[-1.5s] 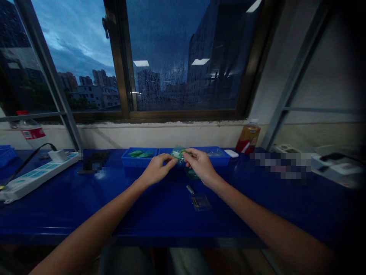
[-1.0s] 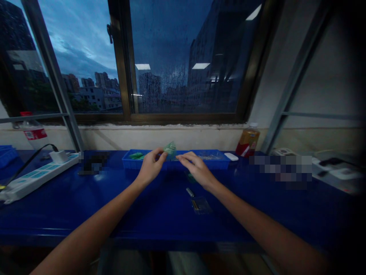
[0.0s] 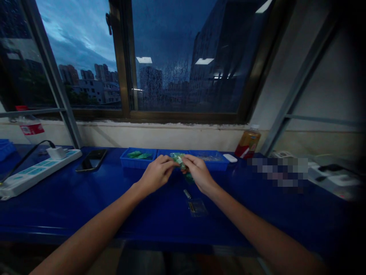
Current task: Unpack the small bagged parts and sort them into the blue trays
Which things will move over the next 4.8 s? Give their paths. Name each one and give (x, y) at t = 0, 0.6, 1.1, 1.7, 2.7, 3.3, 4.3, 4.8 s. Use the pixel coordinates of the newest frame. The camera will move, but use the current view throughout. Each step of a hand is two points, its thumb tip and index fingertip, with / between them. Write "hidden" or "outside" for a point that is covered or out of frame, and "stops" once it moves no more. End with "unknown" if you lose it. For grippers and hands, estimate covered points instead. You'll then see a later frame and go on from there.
small green parts bag: (178, 160) (136, 140) hidden hidden hidden hidden hidden hidden
small green parts bag: (189, 177) (189, 177) (189, 177) (179, 165) (173, 163) (171, 163) (172, 150) (174, 159)
left hand: (174, 166)/(179, 165) (137, 141)/(140, 138) (137, 151)/(134, 154) (174, 164)/(175, 162) (169, 161)/(165, 165) (164, 152)/(166, 163) (165, 156)/(168, 155) (168, 155)/(174, 161)
right hand: (183, 156)/(177, 160) (181, 163)/(175, 159) (202, 165)/(195, 165) (184, 163)/(179, 163) (176, 162)/(178, 165) (178, 164)/(174, 163) (177, 159)/(173, 160) (175, 164)/(172, 155)

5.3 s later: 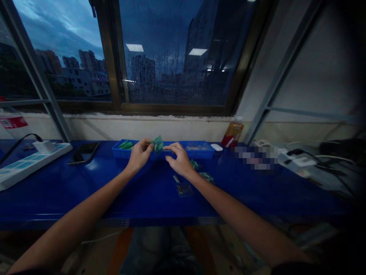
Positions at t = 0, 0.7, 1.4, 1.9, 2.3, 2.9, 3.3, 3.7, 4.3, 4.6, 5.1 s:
small green parts bag: (158, 144) (159, 147) (158, 150) (127, 142) hidden hidden hidden hidden hidden hidden hidden
small green parts bag: (194, 164) (194, 164) (194, 164) (194, 164) (193, 163) (161, 148) (163, 156) (157, 154) (159, 145) (164, 149) (159, 148)
left hand: (156, 146)/(156, 146) (159, 148)/(161, 149) (159, 146)/(159, 150) (123, 141)/(122, 138) (127, 142)/(122, 144) (159, 150)/(160, 153) (161, 150)/(162, 150) (156, 144)/(155, 146) (156, 144)/(156, 145) (158, 150)/(161, 149) (151, 140)/(154, 149)
right hand: (167, 153)/(162, 149) (168, 152)/(161, 147) (166, 155)/(157, 150) (192, 147)/(187, 147) (189, 166)/(192, 161) (160, 153)/(160, 141) (164, 150)/(163, 153) (161, 151)/(162, 154) (166, 151)/(162, 149) (169, 144)/(166, 150) (167, 151)/(166, 151)

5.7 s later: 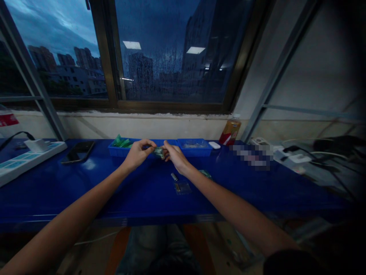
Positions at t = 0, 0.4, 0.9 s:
right hand: (162, 144)/(159, 151) (165, 141)/(160, 148) (164, 146)/(163, 144)

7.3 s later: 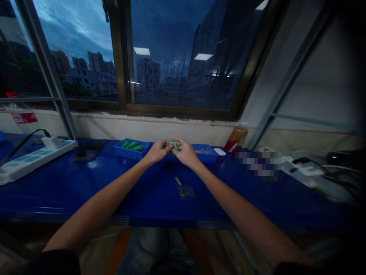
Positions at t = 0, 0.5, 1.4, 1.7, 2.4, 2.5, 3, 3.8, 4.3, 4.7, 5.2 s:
small green parts bag: (174, 145) (165, 144) (168, 147) (172, 145) (171, 146) (174, 148) (167, 148) (166, 145) (176, 148) (168, 146) (175, 147)
left hand: (172, 146)/(171, 148) (164, 144)/(163, 142) (164, 145)/(165, 147) (168, 150)/(173, 149) (167, 146)/(170, 144) (171, 151)/(175, 147) (165, 141)/(168, 148) (163, 139)/(167, 148) (172, 154)/(176, 148) (166, 140)/(168, 146) (174, 153)/(176, 152)
right hand: (173, 150)/(172, 140) (173, 146)/(174, 146) (173, 148)/(169, 148) (177, 143)/(174, 150) (176, 143)/(171, 149) (177, 143)/(173, 149) (174, 149)/(168, 145) (175, 148)/(169, 145) (180, 140)/(174, 147) (173, 150)/(166, 145) (179, 143)/(174, 148)

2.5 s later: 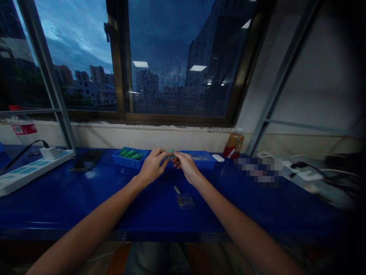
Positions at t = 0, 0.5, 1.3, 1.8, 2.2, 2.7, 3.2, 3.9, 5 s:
small green parts bag: (171, 156) (165, 156) (163, 153) (173, 156) (165, 154) (173, 155) (166, 152) (166, 159) (170, 155)
left hand: (169, 159)/(172, 155) (163, 149)/(166, 156) (161, 148)/(165, 156) (170, 162)/(174, 156) (163, 148)/(166, 154) (171, 161)/(174, 160) (164, 153)/(165, 156) (163, 150)/(166, 158) (167, 158)/(170, 155)
right hand: (175, 151)/(171, 157) (172, 157)/(166, 153) (173, 156)/(167, 154) (177, 148)/(172, 155) (171, 158)/(164, 153) (176, 151)/(172, 156) (170, 157)/(166, 155) (169, 160)/(162, 154) (174, 151)/(169, 156)

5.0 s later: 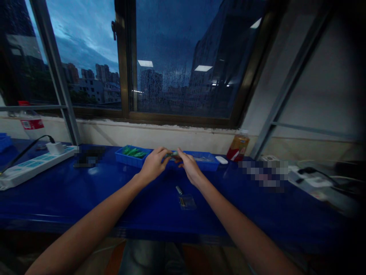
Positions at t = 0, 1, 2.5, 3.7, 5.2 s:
small green parts bag: (173, 155) (176, 155) (165, 153) hidden hidden
clear bag with metal parts: (187, 202) (187, 202) (187, 202) (187, 202) (170, 160)
left hand: (170, 157)/(173, 154) (173, 161)/(177, 154) (162, 151)/(162, 152) (145, 154)/(144, 156) (170, 157)/(167, 161)
right hand: (177, 151)/(172, 156) (177, 153)/(173, 152) (174, 161)/(166, 152) (170, 164)/(168, 160) (171, 159)/(172, 163)

